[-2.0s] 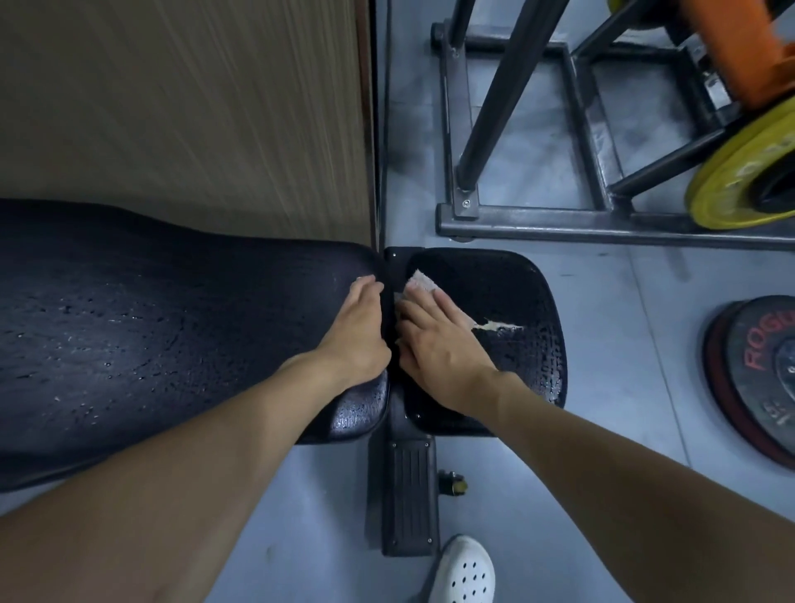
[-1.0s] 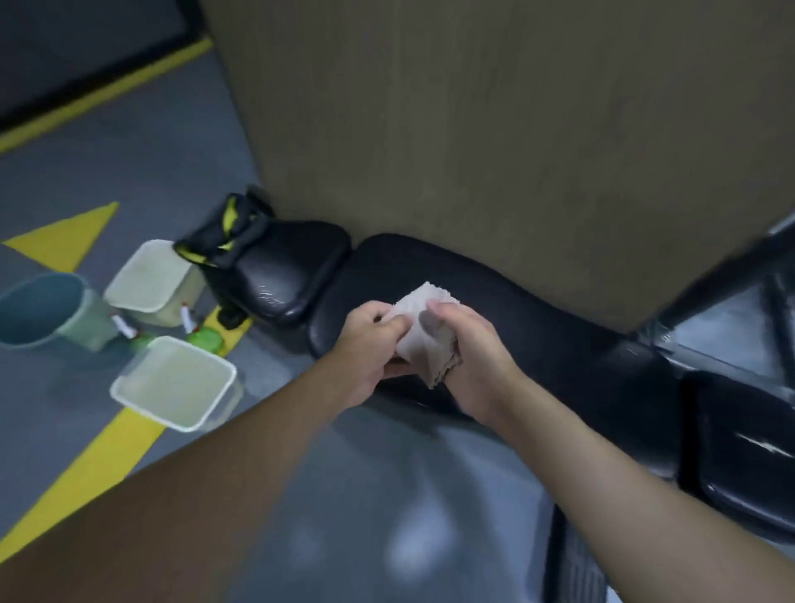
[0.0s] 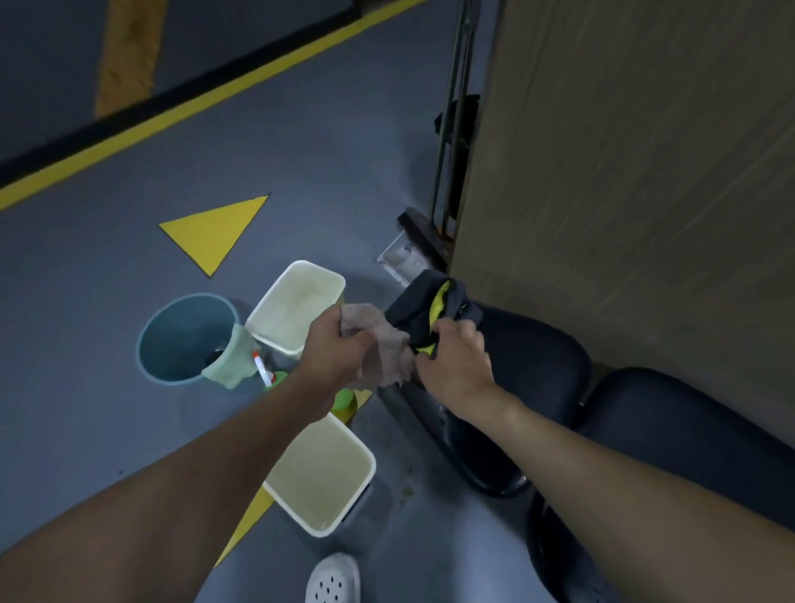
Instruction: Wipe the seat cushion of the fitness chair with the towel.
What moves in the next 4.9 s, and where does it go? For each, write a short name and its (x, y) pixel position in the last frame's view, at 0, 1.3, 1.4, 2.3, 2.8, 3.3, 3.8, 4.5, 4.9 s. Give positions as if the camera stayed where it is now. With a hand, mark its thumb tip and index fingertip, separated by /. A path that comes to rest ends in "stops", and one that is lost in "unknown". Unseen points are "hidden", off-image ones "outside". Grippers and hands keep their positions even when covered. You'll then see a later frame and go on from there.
pale pink rag with zigzag edges: (376, 343) (419, 318) (421, 320) (425, 311) (431, 322) (424, 316) (428, 315) (420, 318) (420, 321)
dark gray and yellow towel: (432, 311) (474, 310) (474, 315) (494, 348) (463, 381) (467, 377) (508, 340) (538, 372) (518, 411)
left hand: (373, 333)/(374, 316) (420, 307)/(423, 292) (417, 311)/(418, 280) (438, 328)/(458, 311) (431, 314)/(436, 330) (434, 336)/(449, 315) (434, 339)/(452, 313) (458, 364)/(472, 332) (457, 364)/(472, 333)
right hand: (423, 349)/(433, 323) (457, 314)/(466, 293) (457, 314)/(466, 292) (457, 336)/(475, 310) (417, 367)/(452, 341) (430, 373)/(449, 345) (472, 336)/(490, 315) (509, 361)/(531, 336) (486, 405)/(511, 373)

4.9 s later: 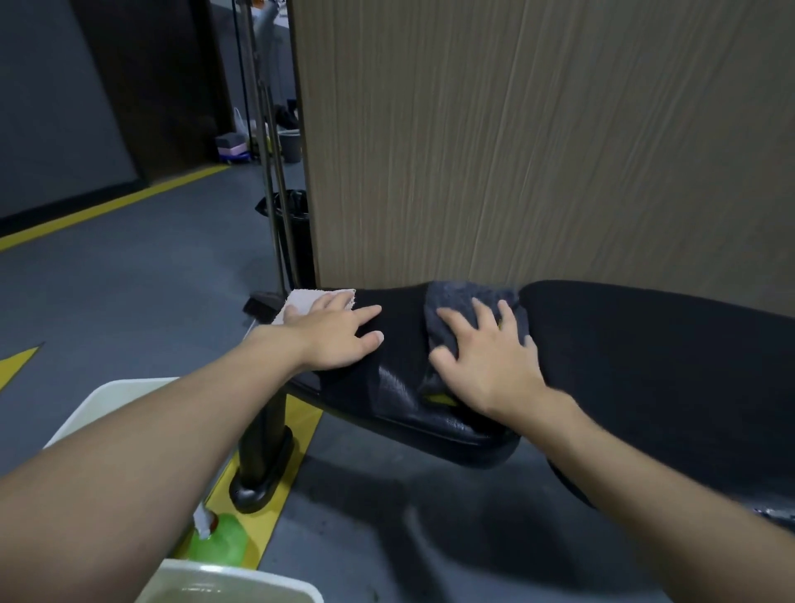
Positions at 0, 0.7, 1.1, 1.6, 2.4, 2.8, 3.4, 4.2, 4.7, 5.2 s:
dark gray and yellow towel: (472, 328) (416, 286) (470, 293) (459, 369) (485, 380) (472, 295) (414, 288) (595, 384) (566, 298) (597, 346)
left hand: (381, 332)/(380, 301) (352, 380)/(342, 299) (353, 379)/(343, 300) (351, 381)/(341, 312) (386, 326)/(383, 311) (400, 352)/(386, 314) (399, 351)/(386, 316) (507, 346)/(525, 327) (550, 360)/(534, 334) (535, 357)/(529, 336)
right hand: (437, 344)/(442, 306) (376, 292)/(377, 278) (441, 303)/(446, 281) (402, 408)/(420, 353) (451, 406)/(452, 348) (444, 288)/(446, 272) (398, 291)/(384, 274) (542, 403)/(548, 342) (550, 302)/(543, 277) (570, 358)/(558, 318)

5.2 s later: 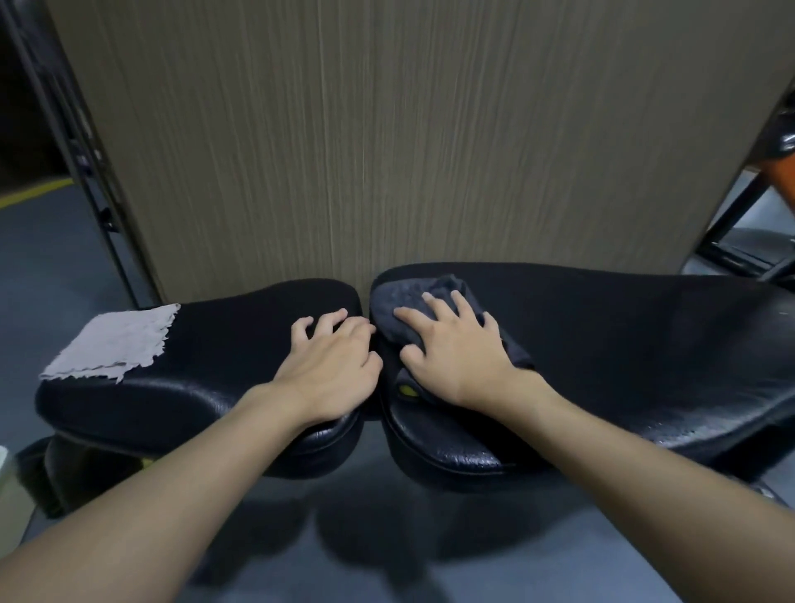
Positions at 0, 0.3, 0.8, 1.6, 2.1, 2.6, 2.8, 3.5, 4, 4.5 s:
dark gray and yellow towel: (432, 326) (448, 394) (443, 285) (496, 376) (490, 336) (473, 265) (480, 271) (567, 363) (495, 264) (570, 336)
left hand: (373, 347)/(373, 326) (381, 352)/(376, 327) (402, 357)/(395, 318) (400, 360)/(392, 324) (441, 362)/(427, 330) (476, 362)/(452, 322) (479, 360)/(454, 321) (467, 349)/(458, 319) (528, 384)/(486, 325) (507, 369)/(478, 321)
right hand: (406, 343)/(396, 304) (420, 427)/(423, 345) (418, 290)/(418, 267) (475, 400)/(459, 347) (473, 347)/(465, 309) (457, 272)/(453, 257) (463, 283)/(454, 264) (539, 402)/(511, 353) (472, 275)/(468, 260) (555, 364)/(521, 326)

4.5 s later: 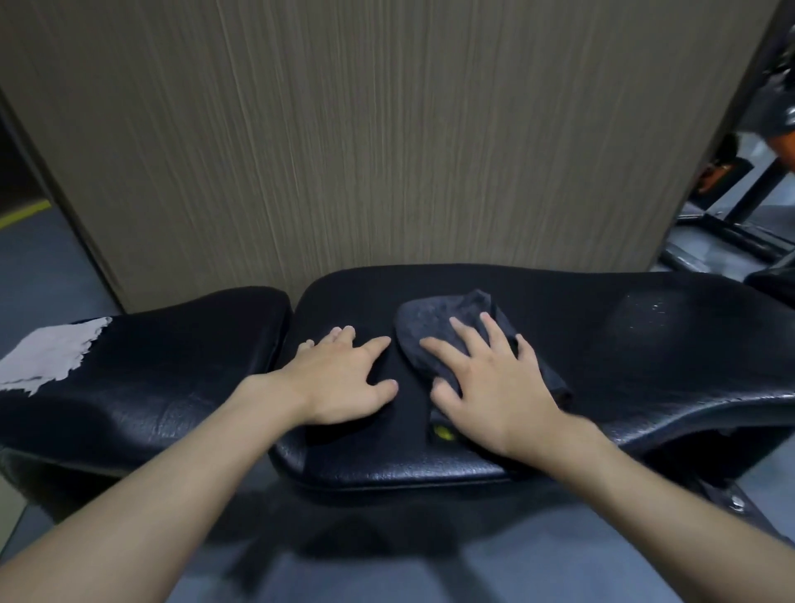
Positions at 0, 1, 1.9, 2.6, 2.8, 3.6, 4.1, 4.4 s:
dark gray and yellow towel: (462, 348) (463, 268) (506, 312) (552, 352) (576, 384) (550, 291) (602, 370) (582, 293)
left hand: (399, 382)/(386, 331) (454, 410)/(429, 337) (491, 403)/(457, 351) (499, 415)/(475, 340) (501, 400)/(475, 328) (527, 394)/(497, 323) (545, 380)/(517, 312) (551, 389)/(529, 321)
right hand: (436, 379)/(422, 337) (442, 277)/(444, 261) (481, 322)/(478, 288) (534, 370)/(514, 325) (552, 410)/(540, 344) (533, 298)/(527, 271) (594, 391)/(577, 337) (567, 302)/(565, 272)

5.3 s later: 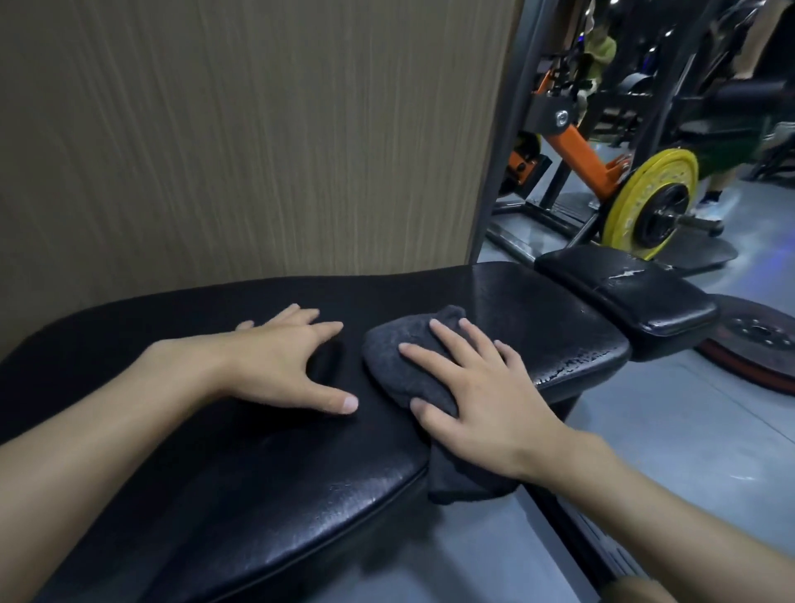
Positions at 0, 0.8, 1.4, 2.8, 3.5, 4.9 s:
dark gray and yellow towel: (429, 379) (451, 316) (461, 289) (498, 272) (534, 286) (309, 288)
left hand: (354, 412)/(340, 317) (443, 391)/(394, 320) (461, 357)/(422, 313) (499, 368)/(460, 310) (477, 348)/(441, 305) (105, 394)/(116, 357)
right hand: (418, 400)/(404, 337) (437, 325)/(417, 291) (444, 294)/(432, 265) (489, 280)/(475, 257) (520, 292)/(511, 265) (286, 299)/(287, 270)

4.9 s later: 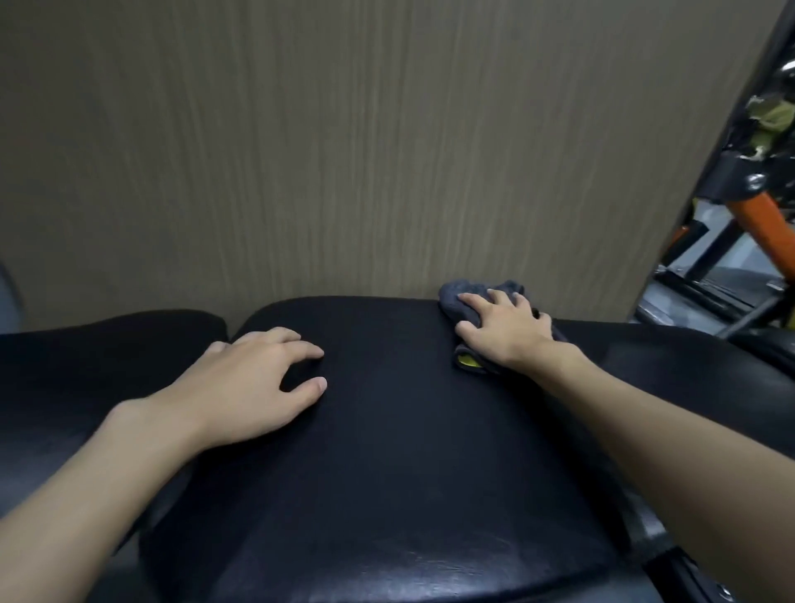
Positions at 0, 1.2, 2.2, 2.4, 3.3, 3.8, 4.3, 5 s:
dark gray and yellow towel: (482, 316) (310, 358) (771, 389) outside (334, 417) (270, 546) (355, 566) (744, 478)
left hand: (329, 373)/(329, 343) (267, 422)/(264, 388) (636, 498)/(614, 450) (630, 492)/(609, 444) (216, 514)/(222, 476) (137, 480)/(181, 449) (342, 416)/(370, 453) (746, 433)/(694, 433)
right hand: (461, 323)/(459, 296) (296, 372)/(284, 329) (752, 387)/(736, 354) (769, 402)/(767, 363) (285, 448)/(296, 385) outside/(241, 485) outside/(258, 583) (723, 496)/(731, 446)

